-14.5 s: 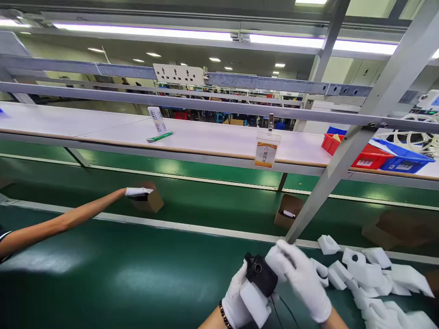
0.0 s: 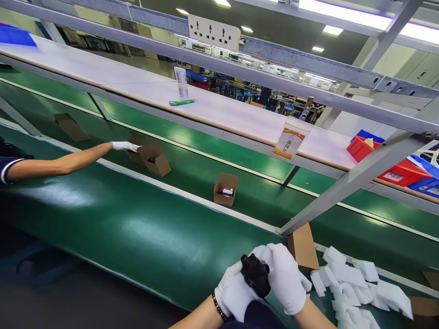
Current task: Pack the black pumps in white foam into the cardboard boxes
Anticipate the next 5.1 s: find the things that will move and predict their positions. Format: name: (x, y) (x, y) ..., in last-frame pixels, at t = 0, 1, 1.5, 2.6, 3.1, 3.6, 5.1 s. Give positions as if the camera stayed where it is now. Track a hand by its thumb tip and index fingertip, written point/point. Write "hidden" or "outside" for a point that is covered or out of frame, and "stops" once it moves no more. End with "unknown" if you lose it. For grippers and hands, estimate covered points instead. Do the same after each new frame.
black pump with cable: (255, 273) (262, 262) (247, 273) (253, 263) (253, 279) (256, 271) (276, 231)
white foam sleeve: (246, 289) (258, 278) (257, 263) (250, 272) (250, 266) (249, 269) (268, 249)
left hand: (247, 258)/(259, 256) (247, 248)/(258, 243) (245, 243)/(260, 253) (239, 248)/(249, 246) (233, 258)/(238, 247) (236, 252)/(245, 247) (276, 249)/(263, 214)
right hand: (268, 258)/(264, 249) (267, 256)/(269, 243) (262, 270)/(261, 247) (255, 278)/(250, 248) (263, 283)/(265, 261) (262, 275)/(259, 256) (268, 244)/(274, 227)

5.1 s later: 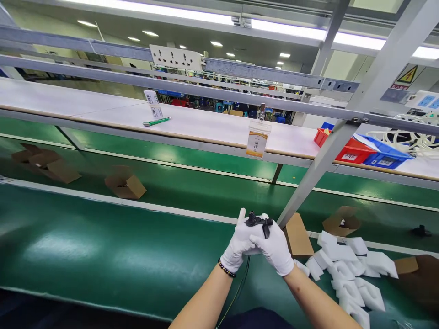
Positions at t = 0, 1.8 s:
black pump with cable: (259, 222) (261, 259)
white foam sleeve: (253, 239) (257, 279)
left hand: (258, 237)/(247, 210) (244, 286)/(254, 233)
right hand: (250, 234)/(257, 219) (259, 220)/(260, 226)

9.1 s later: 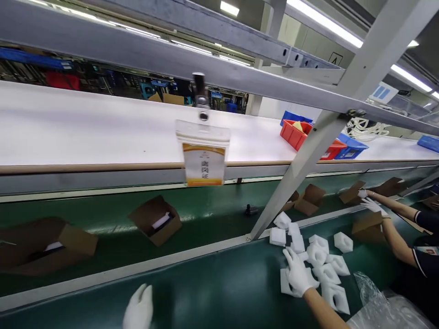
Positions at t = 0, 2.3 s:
white foam sleeve: (291, 282) (150, 314)
left hand: (153, 284)/(149, 281) outside/(152, 298)

